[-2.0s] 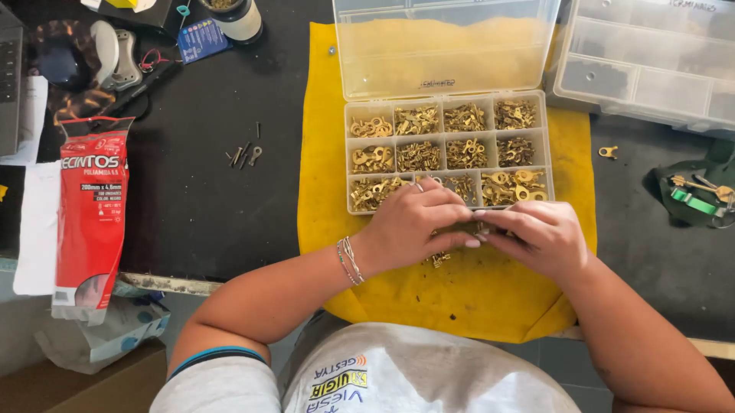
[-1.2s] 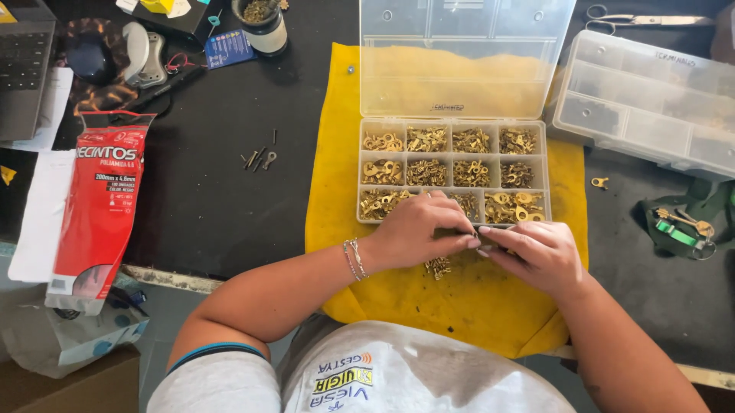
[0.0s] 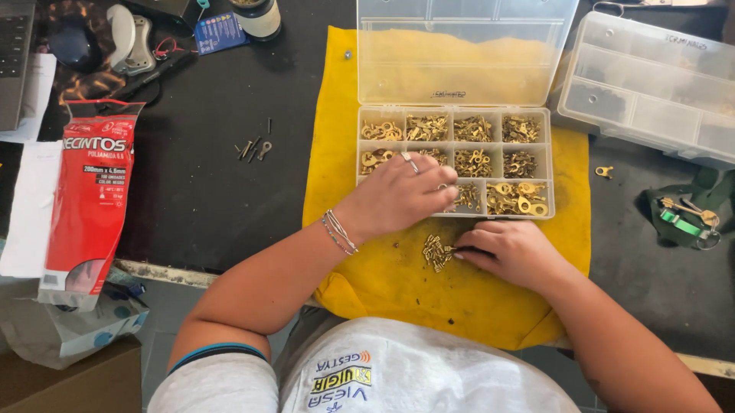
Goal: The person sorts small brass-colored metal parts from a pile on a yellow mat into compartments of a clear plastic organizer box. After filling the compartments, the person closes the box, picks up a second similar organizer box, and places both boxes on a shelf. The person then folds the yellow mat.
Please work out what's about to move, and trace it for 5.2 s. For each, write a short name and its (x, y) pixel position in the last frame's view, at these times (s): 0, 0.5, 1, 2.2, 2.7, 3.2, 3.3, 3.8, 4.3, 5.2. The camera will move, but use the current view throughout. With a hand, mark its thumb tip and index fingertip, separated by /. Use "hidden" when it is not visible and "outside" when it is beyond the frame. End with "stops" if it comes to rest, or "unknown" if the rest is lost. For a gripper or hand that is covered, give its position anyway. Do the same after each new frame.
small brass terminal: (449, 249) (450, 245) (464, 227) hidden hidden hidden hidden hidden hidden hidden
left hand: (453, 203)/(454, 192) (449, 193)/(451, 178) (456, 223)/(452, 210) (425, 163)/(423, 155) (434, 175)/(435, 169) (457, 250)/(459, 233) (456, 251)/(457, 237) (456, 251)/(462, 243) (420, 162)/(417, 154) (456, 232)/(443, 235)
right hand: (459, 256)/(456, 242) (460, 252)/(458, 244) (473, 232)/(471, 224) (448, 267)/(448, 247) (452, 255)/(451, 248) (473, 257)/(459, 257) (475, 260)/(457, 257) (477, 261)/(457, 258) (459, 256)/(458, 244) (457, 253)/(455, 246)

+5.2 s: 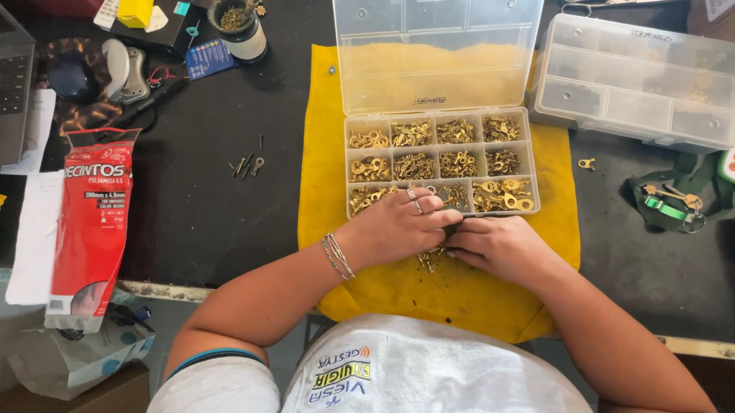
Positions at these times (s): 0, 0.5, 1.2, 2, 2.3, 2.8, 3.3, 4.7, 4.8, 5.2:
small brass terminal: hidden hidden hidden (445, 255) (451, 235) hidden hidden hidden hidden hidden
left hand: (447, 230)/(435, 234) (446, 235)/(434, 237) (446, 230)/(436, 237) (445, 266)/(442, 239) (454, 243)/(445, 231) (431, 191)/(426, 185) (421, 176)/(426, 164) (409, 170)/(408, 161) (408, 170)/(405, 160) (422, 180)/(421, 166)
right hand: (452, 251)/(449, 245) (453, 253)/(450, 246) (454, 256)/(453, 247) (455, 255)/(455, 246) (457, 242)/(457, 230) (459, 235)/(457, 217) (446, 258)/(443, 243) (448, 257)/(453, 247) (447, 257)/(454, 246) (442, 258)/(443, 248)

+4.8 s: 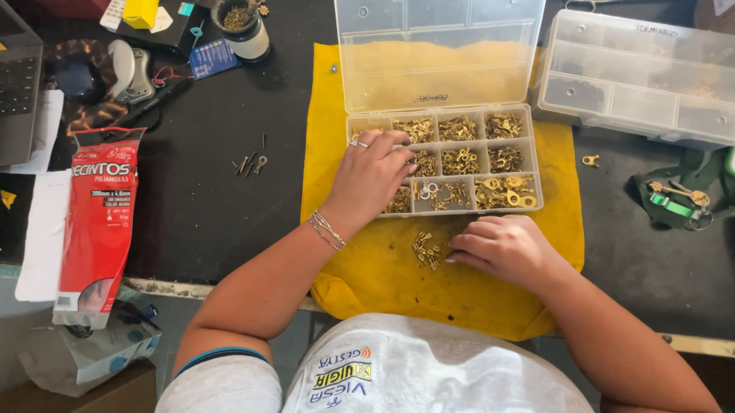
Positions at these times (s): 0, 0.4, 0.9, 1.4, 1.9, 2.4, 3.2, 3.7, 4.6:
small brass terminal: hidden hidden (440, 243) (452, 231) hidden hidden hidden hidden hidden
left hand: (410, 168)/(407, 158) (424, 177)/(422, 163) (437, 201)/(433, 187) (454, 236)/(447, 224) (440, 196)/(431, 190) (410, 167)/(410, 150) (444, 247)/(438, 220) (448, 226)/(437, 216) (430, 181)/(435, 173)
right hand: (449, 255)/(456, 244) (444, 256)/(445, 246) (449, 246)/(451, 240) (461, 234)/(459, 229) (460, 237)/(459, 232) (445, 259)/(445, 242) (454, 241)/(454, 235) (457, 234)/(455, 220) (443, 253)/(446, 245)

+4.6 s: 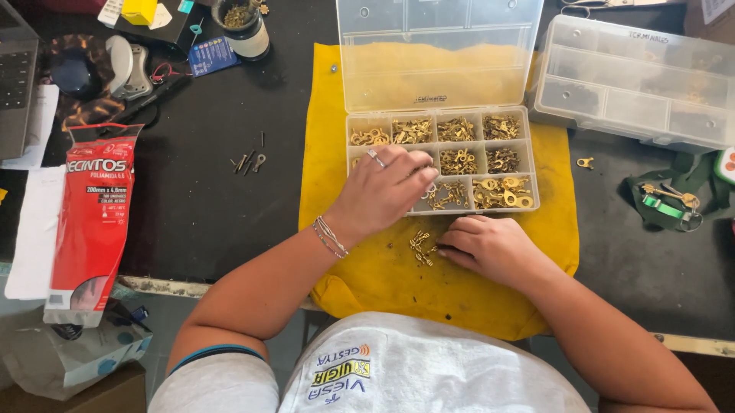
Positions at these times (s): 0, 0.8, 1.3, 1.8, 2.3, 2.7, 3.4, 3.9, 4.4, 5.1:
small brass terminal: (433, 249) (434, 247) (436, 243) (446, 227) hidden hidden hidden hidden hidden hidden
small brass terminal: hidden hidden hidden hidden hidden hidden (425, 251) (441, 231) (435, 219) hidden
left hand: (431, 180)/(436, 172) (447, 213)/(439, 208) (446, 214)/(435, 212) (450, 227)/(438, 219) (435, 189)/(425, 183) (416, 163)/(413, 150) (434, 191)/(436, 186) (444, 237)/(446, 218) (440, 219)/(439, 212) (411, 162)/(419, 146)
right hand: (442, 252)/(446, 244) (446, 247)/(447, 241) (445, 247)/(446, 242) (457, 235)/(454, 228) (447, 242)/(449, 227) (435, 260)/(438, 244) (434, 255)/(436, 249) (448, 238)/(447, 233) (449, 231)/(450, 227) (436, 247)/(433, 236)

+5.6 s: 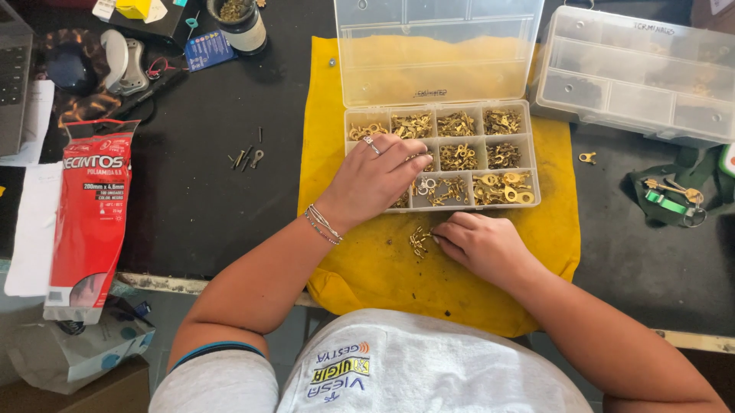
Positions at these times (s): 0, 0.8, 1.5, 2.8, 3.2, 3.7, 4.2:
small brass terminal: (430, 234) (434, 232) (446, 216) hidden hidden hidden hidden
left hand: (418, 167)/(428, 159) (445, 226)/(438, 205) (446, 215)/(435, 213) (408, 158)/(419, 152) (415, 166)/(425, 158) (434, 190)/(438, 186) (442, 227)/(434, 215)
right hand: (439, 239)/(440, 235) (444, 236)/(446, 229) (456, 221)/(452, 211) (430, 246)/(430, 240) (430, 241)/(430, 237) (443, 236)/(445, 229) (449, 230)/(447, 222)

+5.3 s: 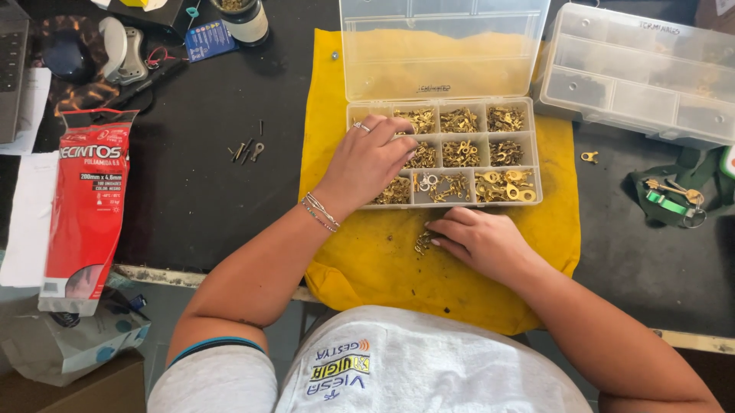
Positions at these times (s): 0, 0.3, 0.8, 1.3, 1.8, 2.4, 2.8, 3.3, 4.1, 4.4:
small brass terminal: hidden (426, 235) (436, 230) (434, 228) (449, 223) hidden hidden hidden hidden hidden
left hand: (408, 151)/(412, 147) (427, 173)/(433, 170) (444, 209)/(437, 206) (441, 211)/(435, 207) (444, 221)/(439, 212) (431, 183)/(429, 178) (413, 153)/(411, 136) (418, 159)/(426, 155) (445, 242)/(442, 232) (442, 239)/(438, 229)
right hand: (436, 238)/(434, 227) (435, 239)/(436, 233) (443, 235)/(445, 228) (443, 233)/(446, 229) (457, 228)/(456, 222) (456, 224)/(455, 213) (439, 242)/(437, 228) (432, 246)/(436, 238) (446, 244)/(446, 234) (444, 249)/(442, 232)

